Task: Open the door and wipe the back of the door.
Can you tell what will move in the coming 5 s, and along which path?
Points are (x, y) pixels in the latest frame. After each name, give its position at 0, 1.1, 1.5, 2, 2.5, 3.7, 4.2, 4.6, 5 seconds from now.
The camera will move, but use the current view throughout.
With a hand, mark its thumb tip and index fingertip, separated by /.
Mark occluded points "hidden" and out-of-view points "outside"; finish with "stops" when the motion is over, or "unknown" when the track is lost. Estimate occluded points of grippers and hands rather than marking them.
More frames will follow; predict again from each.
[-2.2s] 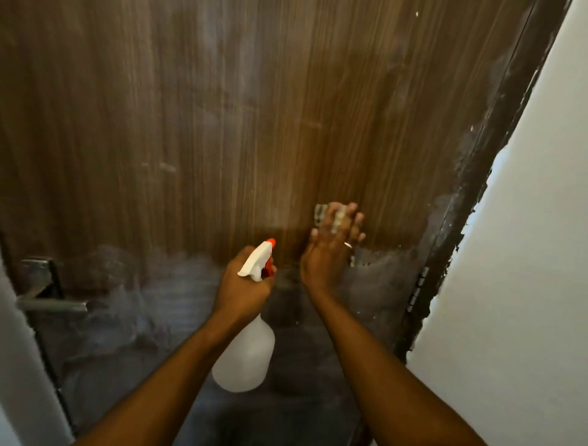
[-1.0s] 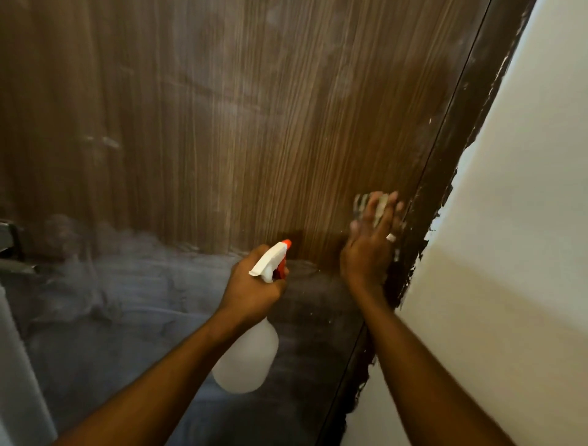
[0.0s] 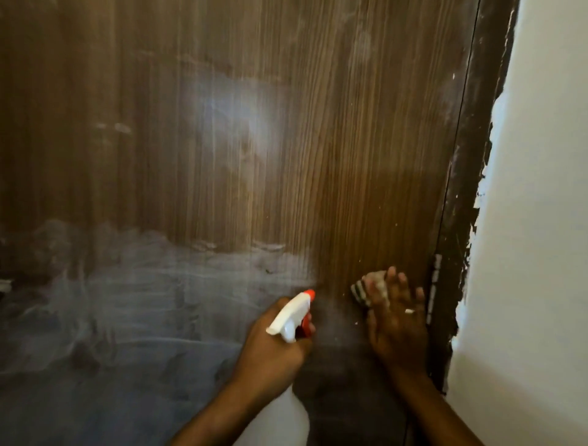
white spray bottle with red nozzle: (279, 394) (120, 445) (74, 435) (69, 410) outside outside outside outside outside
checkered cleaning cloth: (379, 291) (303, 288) (218, 297) (166, 281) (115, 260) (40, 246) (29, 243) (29, 322) (37, 295)
left hand: (313, 346)/(313, 298) (156, 384)/(151, 335) (111, 377)/(105, 328) (101, 345)/(96, 307) (19, 362)/(15, 316) outside outside outside outside
right hand: (370, 307)/(371, 275) (296, 303)/(297, 273) (207, 316)/(197, 285) (156, 302)/(140, 274) (106, 278)/(90, 250) (21, 274)/(11, 240) (13, 267)/(14, 238) (40, 336)/outside (31, 309)/(7, 289)

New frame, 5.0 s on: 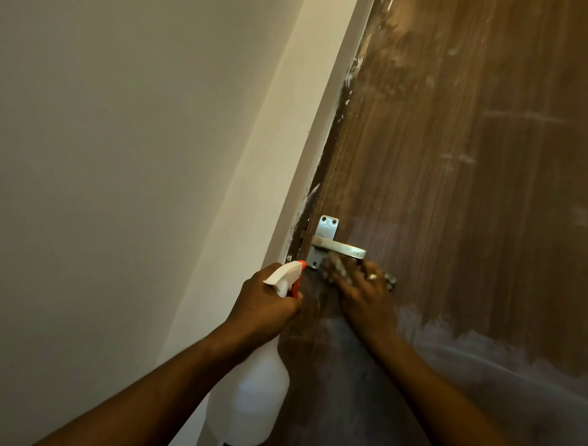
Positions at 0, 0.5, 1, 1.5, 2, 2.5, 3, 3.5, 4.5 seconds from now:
white spray bottle with red nozzle: (258, 359) (240, 356) (247, 363) (247, 363) (249, 377) (260, 381) (258, 368) (261, 339) (293, 175)
checkered cleaning cloth: (354, 273) (313, 258) (316, 264) (324, 277) (326, 282) (327, 245) (313, 233) (315, 229) (332, 194)
left hand: (304, 296)/(290, 264) (288, 297)/(277, 267) (294, 299)/(280, 270) (293, 302)/(279, 272) (296, 314)/(283, 283) (309, 316)/(296, 280) (303, 311)/(294, 277) (306, 276)/(294, 246) (315, 159)/(302, 159)
right hand: (342, 285)/(336, 262) (304, 287)/(293, 258) (309, 299)/(295, 266) (316, 308)/(308, 275) (311, 313)/(312, 282) (324, 270)/(310, 252) (308, 251)/(291, 235) (307, 242)/(293, 231) (328, 206)/(310, 196)

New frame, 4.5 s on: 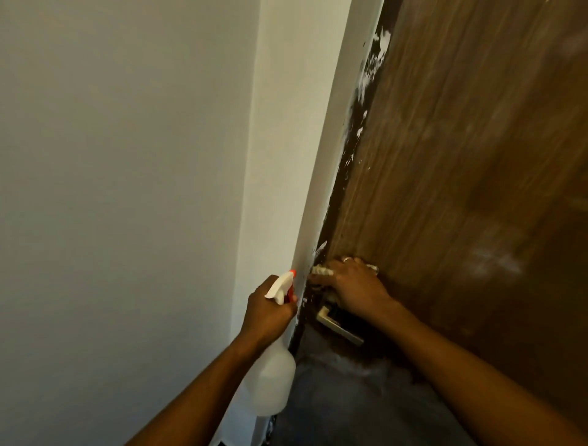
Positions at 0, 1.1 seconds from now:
white spray bottle with red nozzle: (272, 349) (225, 356)
checkered cleaning cloth: (335, 271) (313, 336)
left hand: (300, 295)/(291, 280) (266, 318)/(263, 300)
right hand: (328, 293)/(311, 279) (292, 364)/(293, 339)

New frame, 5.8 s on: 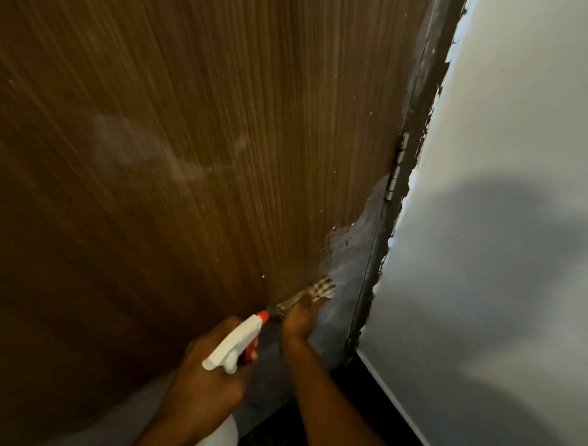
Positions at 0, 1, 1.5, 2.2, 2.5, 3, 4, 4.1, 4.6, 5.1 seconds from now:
white spray bottle with red nozzle: (223, 400) (294, 349) (310, 393) (315, 416) (297, 442) outside outside outside outside outside
checkered cleaning cloth: (310, 293) hidden hidden (337, 280) (341, 271) (313, 281) (239, 363) (257, 347) (213, 384) (143, 415)
left hand: (252, 364)/(268, 336) (324, 302)/(332, 270) (328, 344)/(325, 324) (330, 392)/(313, 362) (307, 420)/(294, 395) (300, 423)/(287, 407) (215, 438)/(185, 423) (211, 443)/(178, 427) outside outside

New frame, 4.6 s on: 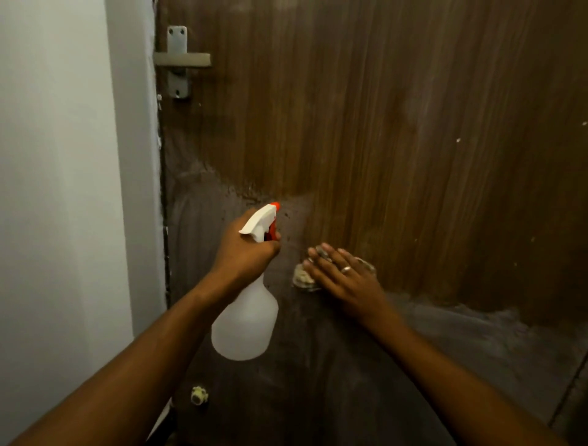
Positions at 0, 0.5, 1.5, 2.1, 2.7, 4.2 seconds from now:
white spray bottle with red nozzle: (249, 290) (208, 279) (140, 282) (115, 313) (129, 346) (133, 361)
checkered cleaning cloth: (326, 271) (269, 241) (210, 160) (182, 159) (231, 227) (202, 328)
left hand: (280, 245)/(267, 208) (234, 236)/(221, 205) (163, 231)/(150, 209) (144, 259)/(132, 237) (163, 292)/(154, 266) (165, 313)/(159, 286)
right hand: (327, 276)/(312, 255) (265, 247)/(252, 227) (209, 170)/(199, 147) (184, 174)/(171, 153) (230, 234)/(215, 215) (212, 349)/(189, 332)

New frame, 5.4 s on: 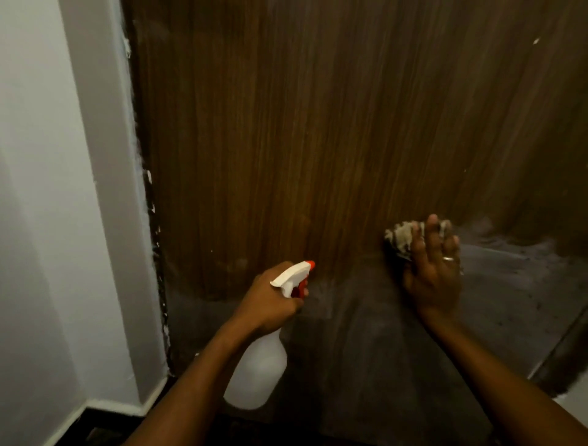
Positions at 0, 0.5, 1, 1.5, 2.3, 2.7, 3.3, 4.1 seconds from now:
white spray bottle with red nozzle: (264, 345) (286, 342) (337, 344) (403, 352) (435, 372) outside (439, 445) (368, 423)
checkered cleaning cloth: (415, 239) (412, 272) (437, 256) (463, 261) outside outside (567, 331) (447, 347)
left hand: (305, 301)/(306, 263) (325, 298)/(323, 259) (373, 305)/(373, 271) (425, 314)/(438, 291) (474, 342)/(471, 299) (478, 409)/(496, 384) (473, 407)/(466, 370) (391, 376)/(388, 344)
right hand: (410, 253)/(419, 220) (408, 284)/(422, 254) (431, 271)/(455, 239) (461, 276)/(472, 246) (587, 231)/outside (571, 326)/outside (547, 339)/outside (445, 360)/(441, 335)

